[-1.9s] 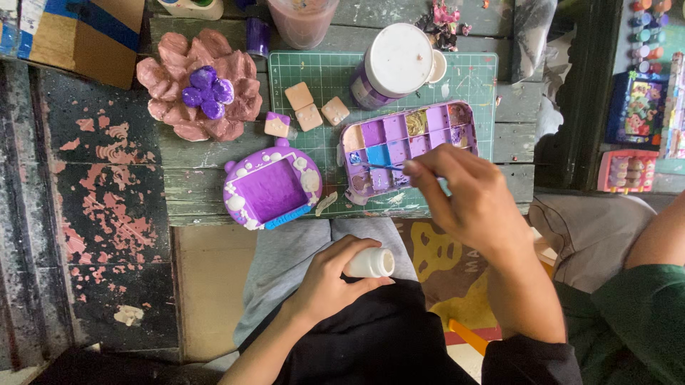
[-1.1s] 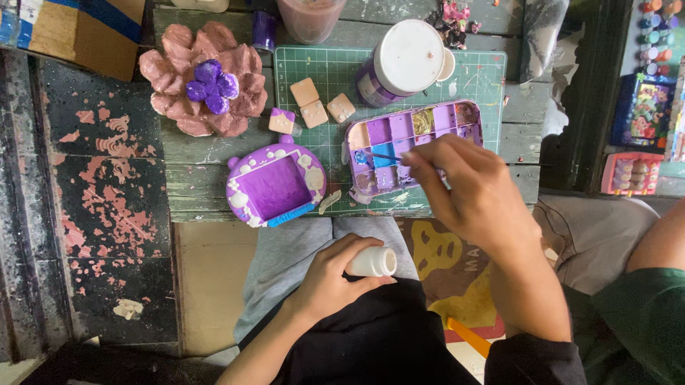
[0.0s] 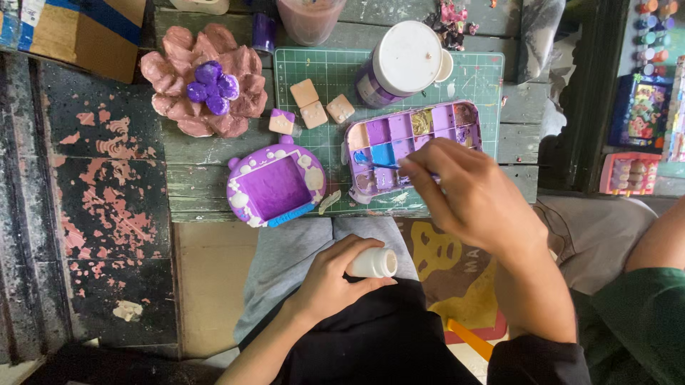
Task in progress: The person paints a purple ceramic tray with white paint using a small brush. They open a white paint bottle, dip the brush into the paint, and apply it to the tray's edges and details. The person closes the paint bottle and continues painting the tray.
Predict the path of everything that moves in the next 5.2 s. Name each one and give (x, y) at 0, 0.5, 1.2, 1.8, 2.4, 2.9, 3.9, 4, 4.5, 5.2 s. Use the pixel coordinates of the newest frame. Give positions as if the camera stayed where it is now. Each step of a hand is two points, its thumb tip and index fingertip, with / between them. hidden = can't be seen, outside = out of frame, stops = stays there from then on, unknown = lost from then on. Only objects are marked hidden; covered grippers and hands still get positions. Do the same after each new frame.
right hand: (407, 170)/(416, 167) (407, 166)/(419, 165) (411, 176)/(426, 171) (413, 185)/(412, 175) (403, 171)/(407, 165) (403, 171)/(407, 165) (401, 174)/(407, 167) (397, 172)/(409, 169) (394, 171)/(399, 166) (398, 167)/(402, 163)

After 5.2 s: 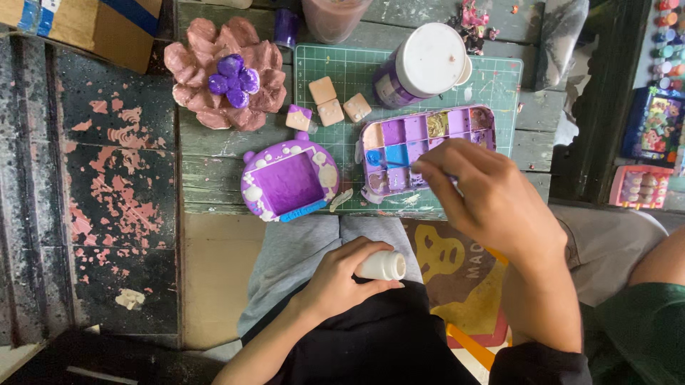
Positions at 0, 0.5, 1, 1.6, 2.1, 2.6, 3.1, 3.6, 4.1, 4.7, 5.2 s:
small blue paintbrush: (411, 167) (413, 167) (417, 162) (414, 168) (417, 161) (404, 160) (397, 162) (400, 159) (408, 157) (405, 162) (431, 188)
right hand: (420, 172)/(423, 168) (430, 177)/(427, 164) (428, 170)/(428, 161) (420, 174)/(422, 165) (423, 171)/(423, 162) (410, 173)/(417, 164) (404, 168)/(411, 161) (405, 168)/(410, 159) (411, 165)/(416, 158) (405, 167)/(421, 162) (446, 195)/(442, 182)

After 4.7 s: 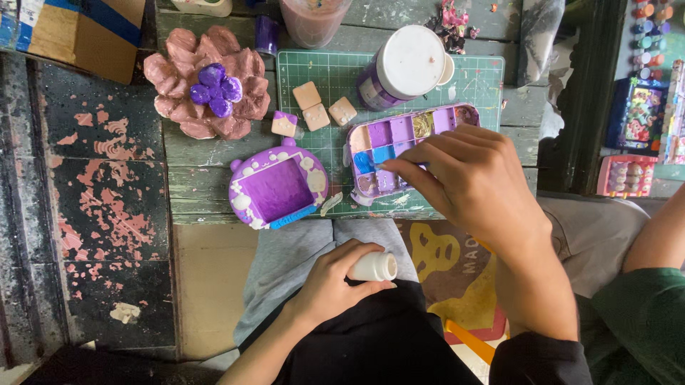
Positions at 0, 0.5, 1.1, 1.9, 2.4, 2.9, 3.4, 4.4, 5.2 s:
small blue paintbrush: (392, 165) (419, 188) (430, 196) (421, 199) (395, 185) (385, 176) (387, 169) (416, 183) (400, 184)
right hand: (392, 170)/(408, 164) (434, 195)/(430, 183) (438, 203)/(434, 190) (437, 222)/(430, 200) (391, 196)/(390, 182) (385, 183)/(392, 175) (387, 177)/(391, 169) (423, 190)/(420, 177) (394, 191)/(398, 181)

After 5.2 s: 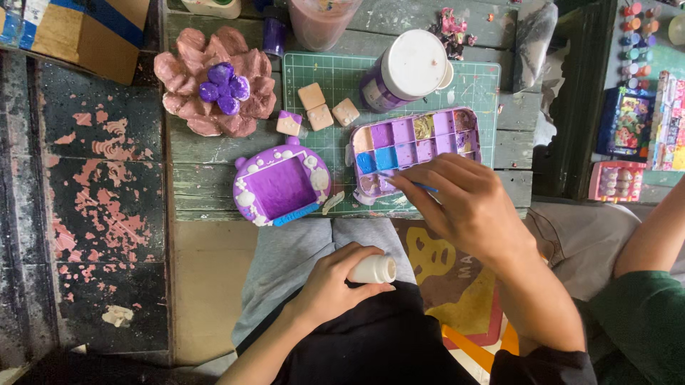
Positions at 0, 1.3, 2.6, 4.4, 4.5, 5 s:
small blue paintbrush: (407, 182) (403, 159) (402, 162) (394, 169) (398, 165) (396, 164)
right hand: (401, 188)/(405, 179) (406, 165)/(399, 155) (408, 168)/(402, 158) (396, 177)/(390, 163) (396, 178)/(390, 165) (398, 172)/(392, 161)

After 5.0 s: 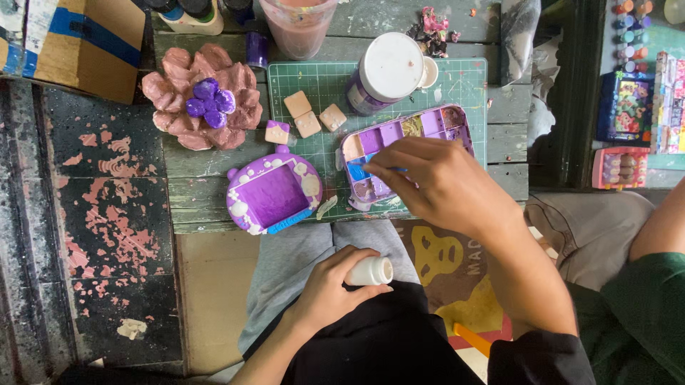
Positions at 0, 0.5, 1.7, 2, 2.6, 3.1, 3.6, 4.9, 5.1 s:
small blue paintbrush: (379, 167) (386, 164) (412, 164) (416, 187) (423, 190) (428, 190) (434, 187) (387, 164) (385, 166)
right hand: (381, 175)/(375, 164) (386, 175)/(380, 164) (411, 168)/(407, 162) (426, 191)/(419, 179) (426, 196)/(419, 181) (434, 198)/(426, 184) (436, 191)/(431, 179) (385, 181)/(396, 172) (385, 176)/(396, 169)

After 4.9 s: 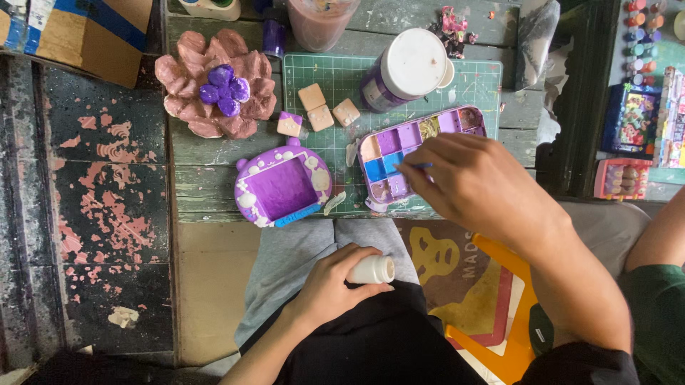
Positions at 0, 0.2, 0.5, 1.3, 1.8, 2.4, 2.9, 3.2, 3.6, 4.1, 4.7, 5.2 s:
small blue paintbrush: (405, 165) (402, 166) (400, 164) (414, 179) (423, 187) (421, 180) stops
small white paint bottle: (370, 269) (373, 271) (374, 272) (376, 273) (377, 269) (385, 266) (372, 263) (367, 268) (375, 274) (374, 273) (378, 277) (376, 283)
small white bottle cap: (448, 73) (448, 73) (448, 73) (448, 73) (448, 73) (448, 73) (454, 73) (437, 235) (405, 271) (398, 268) (400, 274) (402, 280)
right hand: (404, 182)/(416, 173) (404, 177)/(416, 170) (405, 177)/(414, 169) (423, 184)/(419, 173) (436, 201)/(436, 184) (443, 189)/(456, 169) (437, 92)/(463, 51) (445, 256)/(440, 210) (420, 295)/(395, 256) (403, 291)/(401, 250) (408, 299)/(399, 254) (415, 300)/(406, 260)

